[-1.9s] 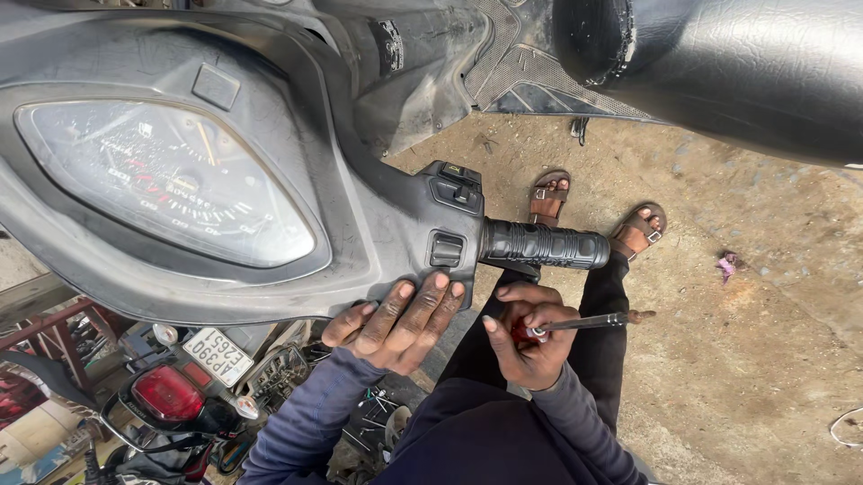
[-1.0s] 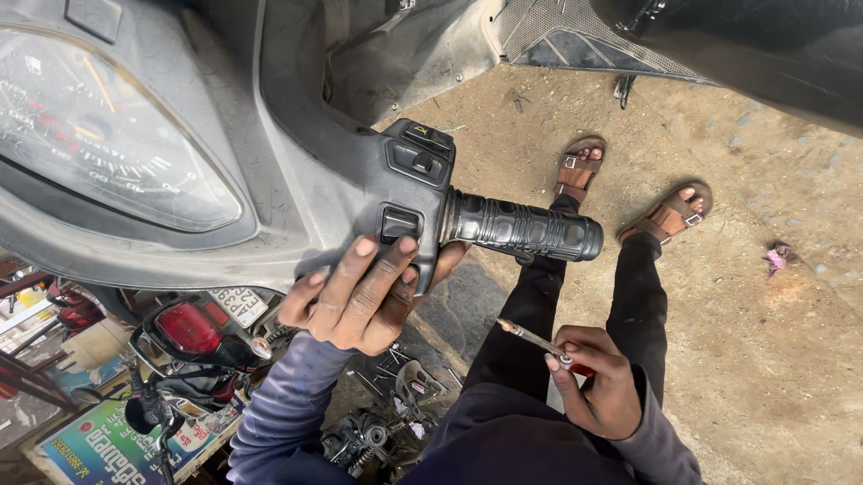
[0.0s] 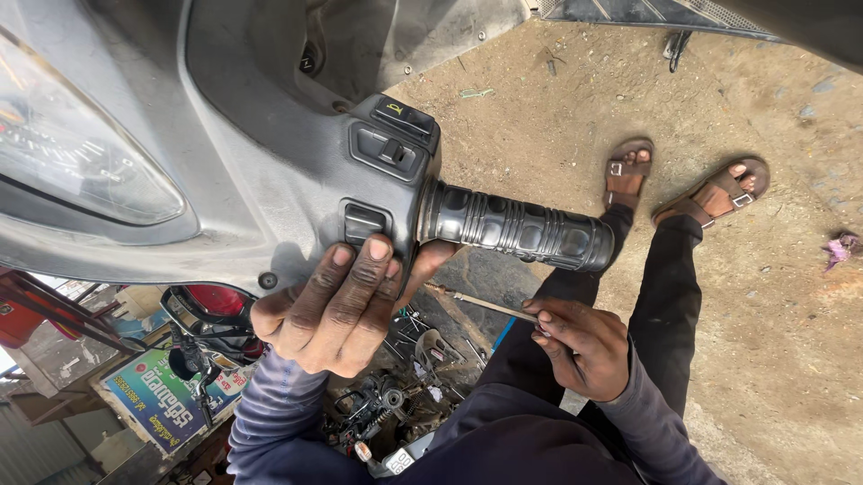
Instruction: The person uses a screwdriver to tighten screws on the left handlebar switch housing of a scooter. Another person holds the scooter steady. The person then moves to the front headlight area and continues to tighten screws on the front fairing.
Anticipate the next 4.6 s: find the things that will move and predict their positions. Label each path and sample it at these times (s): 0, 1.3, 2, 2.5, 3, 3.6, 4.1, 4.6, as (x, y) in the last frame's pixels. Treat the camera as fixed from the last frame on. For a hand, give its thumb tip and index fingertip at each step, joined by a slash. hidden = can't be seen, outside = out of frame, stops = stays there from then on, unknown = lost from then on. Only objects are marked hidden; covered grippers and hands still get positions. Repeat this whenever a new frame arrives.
red-handled screwdriver: (519, 315) (557, 327) (551, 345) (541, 339) (543, 341) (534, 328) (545, 355) (545, 338)
left hand: (431, 253)/(392, 264) (436, 234)/(394, 253) (437, 254)/(399, 271) (434, 247)/(394, 270) (443, 246)/(399, 273) (438, 237)/(398, 268) (455, 251)/(405, 290) (425, 251)/(403, 257)
right hand: (534, 335)/(541, 317) (599, 348)/(629, 331) (589, 356)/(601, 343) (567, 378)/(588, 334) (569, 365)/(581, 344) (559, 356)/(586, 335) (577, 391)/(558, 352) (567, 366)/(593, 348)

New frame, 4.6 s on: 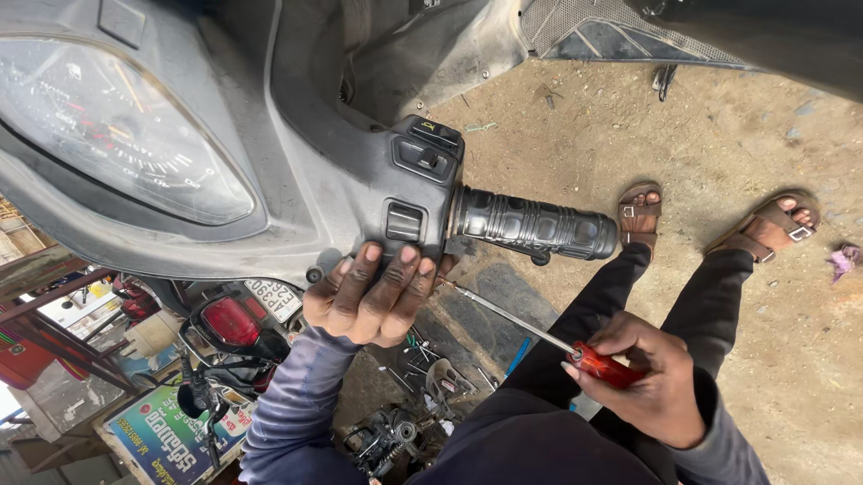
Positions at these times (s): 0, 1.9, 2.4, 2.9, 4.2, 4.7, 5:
red-handled screwdriver: (553, 341) (734, 230) (734, 227) (732, 237) (584, 341) (556, 333) (559, 328)
silver screw: hidden hidden hidden hidden (488, 277) (460, 267) (456, 267)
right hand: (574, 368)/(598, 349) (723, 232)/(717, 219) (728, 244)/(730, 231) (720, 242)/(721, 228) (608, 375)/(609, 358) (579, 364)/(577, 345) (587, 356)/(580, 345)

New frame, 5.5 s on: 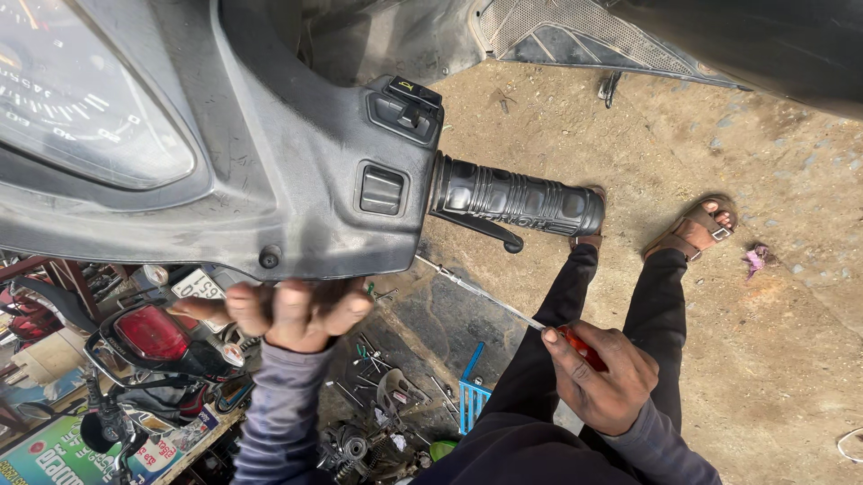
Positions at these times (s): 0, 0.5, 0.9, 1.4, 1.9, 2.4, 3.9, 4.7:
red-handled screwdriver: (526, 319) (508, 319) (504, 319) (534, 295) (529, 301) (512, 306) (533, 337) (536, 326)
silver screw: (425, 261) (407, 267) (402, 269) (482, 223) (480, 242) (439, 265) (398, 289) (395, 279)
left hand: (377, 265)/(362, 299) (388, 253)/(391, 229) (416, 223)/(387, 232) (413, 257)/(390, 218) (417, 275)/(340, 246) (389, 275)/(432, 227) (363, 266)/(391, 245) (359, 267)/(388, 241)
right hand: (544, 342)/(543, 330) (523, 333)/(524, 327) (522, 335)/(533, 327) (541, 325)/(556, 315) (526, 317)/(547, 309) (520, 317)/(533, 311) (581, 357)/(580, 356) (577, 351)/(599, 327)

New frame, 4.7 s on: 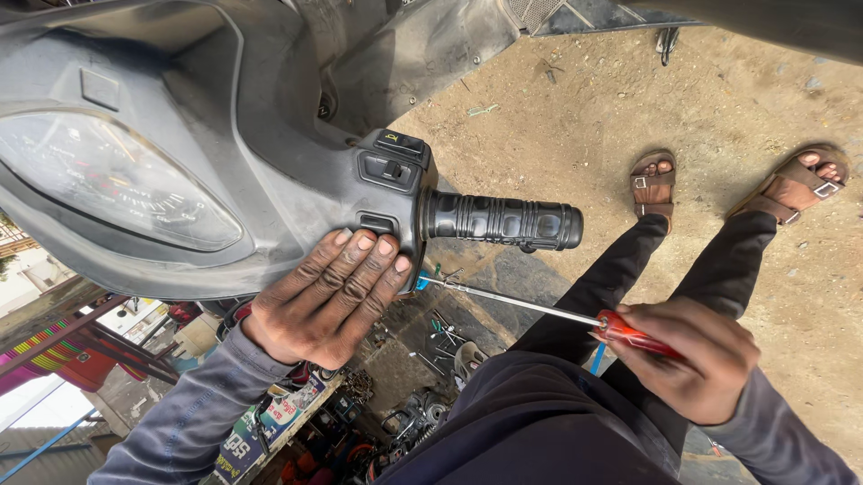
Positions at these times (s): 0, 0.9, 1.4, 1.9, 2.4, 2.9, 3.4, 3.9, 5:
red-handled screwdriver: (566, 315) (552, 329) (552, 348) (569, 326) (578, 333) (574, 329) (575, 334) (576, 335) (566, 336)
silver screw: (429, 279) (433, 281) (432, 294) (430, 280) (454, 310) (466, 303) (453, 308) (462, 299) (453, 283)
left hand: (386, 278)/(406, 256) (387, 274)/(408, 256) (385, 285)/(406, 263) (376, 273)/(396, 260) (375, 304)/(391, 293) (382, 291)/(394, 288) (379, 302)/(391, 291) (383, 293)/(394, 285) (381, 282)/(388, 278)
right hand: (609, 339)/(629, 316) (577, 357)/(593, 328) (586, 375)/(585, 345) (608, 361)/(619, 331) (608, 355)/(604, 332) (613, 365)/(607, 328) (597, 350)/(607, 333) (613, 374)/(611, 339) (605, 379)/(610, 340)

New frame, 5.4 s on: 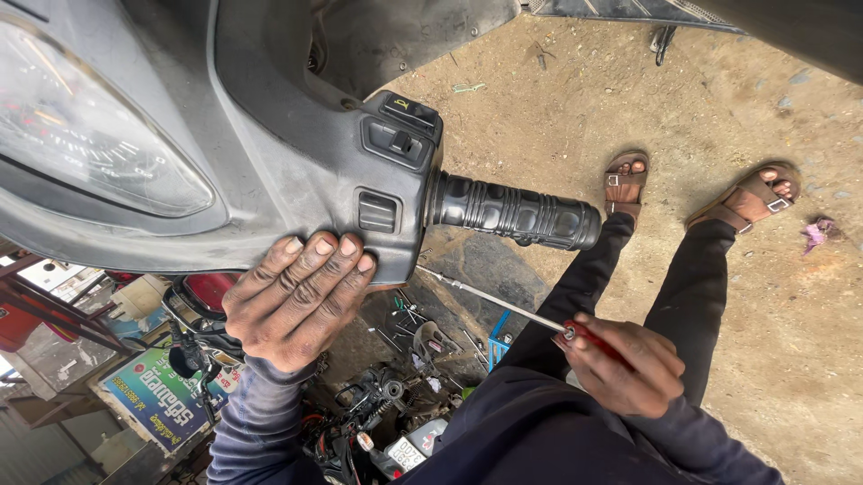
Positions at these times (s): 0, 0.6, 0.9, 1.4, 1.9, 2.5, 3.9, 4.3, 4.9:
red-handled screwdriver: (545, 322) (555, 338) (544, 331) (547, 325) (534, 340) (566, 320) (565, 342) (572, 333) (579, 337)
silver screw: (426, 271) (439, 284) (434, 276) (421, 283) (416, 290) (427, 273) (428, 293) (436, 283) (433, 295)
left hand: (356, 265)/(365, 261) (363, 277)/(378, 274) (364, 269)/(370, 268) (360, 235)/(419, 186) (368, 242)/(418, 201) (374, 237)/(425, 196) (354, 214)/(397, 165) (349, 227)/(402, 160) (364, 216)/(407, 172)
right hand: (565, 340)/(583, 337) (598, 355)/(562, 332) (560, 360)/(579, 328) (572, 337)/(568, 335) (564, 357)/(527, 333) (591, 337)/(595, 330) (609, 373)/(597, 338) (604, 368)/(615, 334) (614, 362)/(594, 333)

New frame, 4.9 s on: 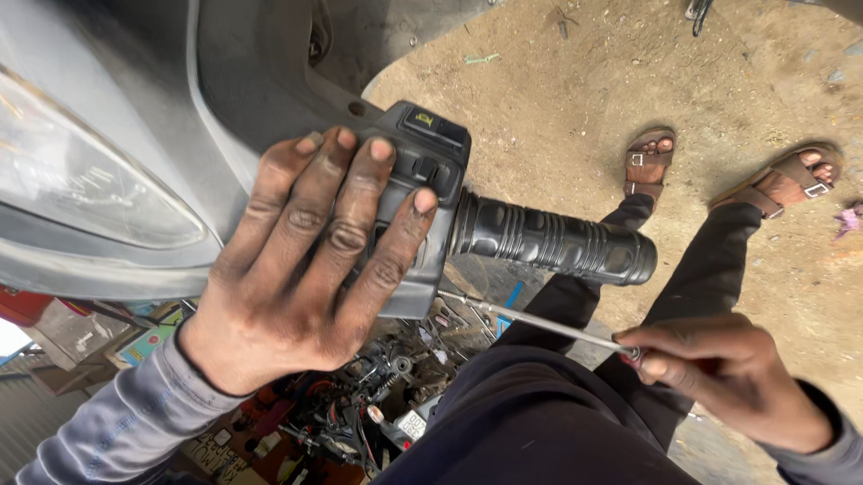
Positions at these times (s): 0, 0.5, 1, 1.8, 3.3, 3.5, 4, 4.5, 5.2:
red-handled screwdriver: (604, 344) (606, 327) (590, 336) (601, 320) (602, 325) (615, 312) (590, 336) (599, 325) (623, 310)
silver screw: (448, 295) (444, 272) (433, 286) (434, 279) (459, 257) (454, 251) (438, 285) (440, 262) (483, 236)
left hand: (377, 232)/(426, 185) (397, 267)/(384, 127) (357, 272)/(378, 139) (359, 276)/(379, 136) (358, 286)/(398, 126) (368, 283)/(387, 114) (374, 275)/(393, 133) (432, 298)/(402, 121) (329, 291)/(275, 233)
right hand: (642, 372)/(621, 340) (641, 346)/(671, 331) (635, 370)/(621, 333) (628, 335)/(632, 323) (638, 365)/(650, 327) (644, 334)/(667, 317) (632, 367)/(621, 333) (647, 361)/(621, 319) (653, 354)/(655, 320)

